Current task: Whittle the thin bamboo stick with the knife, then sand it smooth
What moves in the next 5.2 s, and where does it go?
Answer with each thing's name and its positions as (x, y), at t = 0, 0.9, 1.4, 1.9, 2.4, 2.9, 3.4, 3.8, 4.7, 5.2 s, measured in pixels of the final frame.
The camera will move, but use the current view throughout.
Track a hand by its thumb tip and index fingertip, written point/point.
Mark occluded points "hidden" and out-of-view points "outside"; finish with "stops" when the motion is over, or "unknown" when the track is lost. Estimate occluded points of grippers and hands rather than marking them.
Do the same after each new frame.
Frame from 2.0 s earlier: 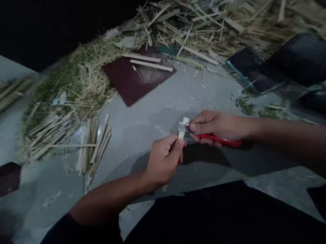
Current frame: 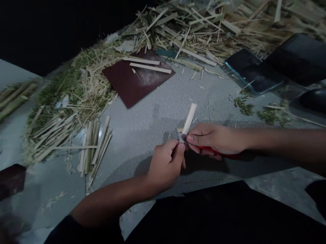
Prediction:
thin flat bamboo stick: (183, 135) (183, 136) (183, 135) (186, 148) (188, 145) (159, 112) (170, 102) (185, 108) (187, 107) (189, 105)
red utility knife: (210, 148) (210, 149) (215, 147) (238, 105) (224, 120) (220, 133) (202, 138) (210, 131) (213, 137) (218, 151)
left hand: (184, 144)/(184, 158) (183, 145)/(183, 159) (183, 145)/(185, 155) (187, 154)/(188, 165) (191, 149)/(192, 161) (142, 110)/(161, 124) (186, 138)/(183, 135) (185, 140)/(188, 142) (191, 141)/(190, 147) (196, 147)/(193, 152)
right hand: (180, 144)/(198, 152) (182, 145)/(198, 155) (183, 141)/(199, 150) (211, 82)/(222, 96) (192, 114)/(206, 116) (187, 122)/(200, 130) (178, 149)/(187, 148) (181, 133)/(188, 130) (188, 125)/(199, 137) (190, 150)/(203, 157)

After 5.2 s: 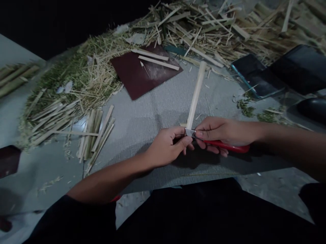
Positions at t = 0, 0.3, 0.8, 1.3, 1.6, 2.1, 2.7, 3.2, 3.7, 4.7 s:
thin flat bamboo stick: (195, 100) (198, 100) (197, 105) (198, 100) (199, 99) (201, 98) (196, 108) (196, 120) (184, 119) (187, 132)
red utility knife: (219, 144) (219, 145) (227, 115) (215, 143) (216, 143) (216, 139) (254, 85) (222, 116) (215, 121) (222, 124)
left hand: (198, 140)/(195, 145) (194, 141)/(193, 149) (194, 140)/(193, 145) (191, 140)/(192, 147) (192, 139)/(189, 147) (189, 136)/(187, 145) (185, 137)/(186, 145) (194, 140)/(194, 140) (185, 127)/(186, 133) (187, 139)/(192, 146)
right hand: (192, 141)/(203, 150) (193, 143)/(206, 151) (198, 103)/(209, 118) (189, 138)/(203, 148) (189, 137)/(203, 147) (190, 135)/(201, 143) (235, 60)/(239, 73) (197, 95)/(208, 102) (200, 98)/(200, 110) (193, 116)/(205, 129)

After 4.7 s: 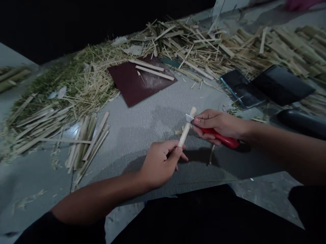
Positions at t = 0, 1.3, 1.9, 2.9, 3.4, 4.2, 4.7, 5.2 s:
thin flat bamboo stick: (182, 140) (179, 163) (175, 157) (168, 159) (165, 160) (175, 158) (173, 153) (175, 153)
red utility knife: (215, 133) (213, 138) (207, 153) (214, 140) (214, 147) (211, 138) (205, 154) (207, 159)
left hand: (183, 147)/(187, 154) (189, 149)/(189, 152) (184, 145)/(180, 156) (180, 140)/(176, 152) (178, 141)/(168, 152) (187, 144)/(186, 154) (181, 144)/(183, 149) (193, 152)/(183, 152)
right hand: (188, 125)/(200, 137) (184, 130)/(195, 131) (182, 145)/(194, 157) (191, 127)/(203, 142) (191, 135)/(203, 152) (190, 121)/(199, 135) (184, 145)/(195, 158) (181, 149)/(193, 163)

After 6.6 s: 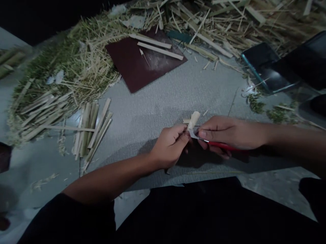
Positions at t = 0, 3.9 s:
thin flat bamboo stick: (182, 142) (116, 100)
red utility knife: (219, 145) (239, 121)
left hand: (193, 133)/(192, 142) (130, 94)/(131, 104)
right hand: (195, 137)/(205, 148) (219, 137)/(219, 121)

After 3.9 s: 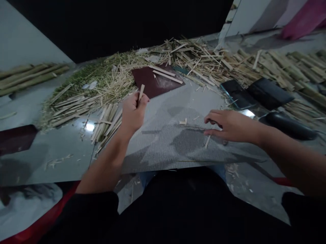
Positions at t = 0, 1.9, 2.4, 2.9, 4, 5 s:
thin flat bamboo stick: (140, 99) (129, 84) (129, 62) (66, 85) (119, 114) (186, 118)
red utility knife: (216, 122) hidden hidden (198, 88) (202, 97) (214, 105)
maroon sandpaper sheet: (157, 81) (156, 84) (149, 75) (97, 75) (158, 126) (158, 126)
left hand: (149, 96)/(147, 103) (143, 84)/(138, 87) (133, 68)/(134, 71) (72, 82)/(74, 85) (125, 115)/(129, 118) (170, 131)/(170, 113)
right hand: (203, 132)/(205, 124) (173, 81)/(177, 79) (176, 80)/(180, 78) (180, 85)/(185, 83) (197, 101)/(195, 93) (185, 117)/(185, 119)

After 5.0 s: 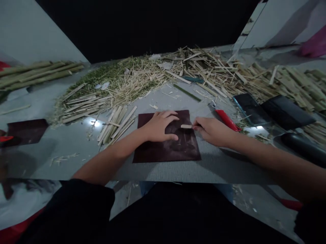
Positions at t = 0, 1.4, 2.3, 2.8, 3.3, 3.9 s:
thin flat bamboo stick: (196, 127) hidden hidden hidden hidden (187, 113)
left hand: (179, 140)/(179, 121) (181, 144)/(183, 121) (182, 141)/(181, 116) (270, 177)/(268, 152) (216, 115)/(216, 105) (179, 141)/(176, 117)

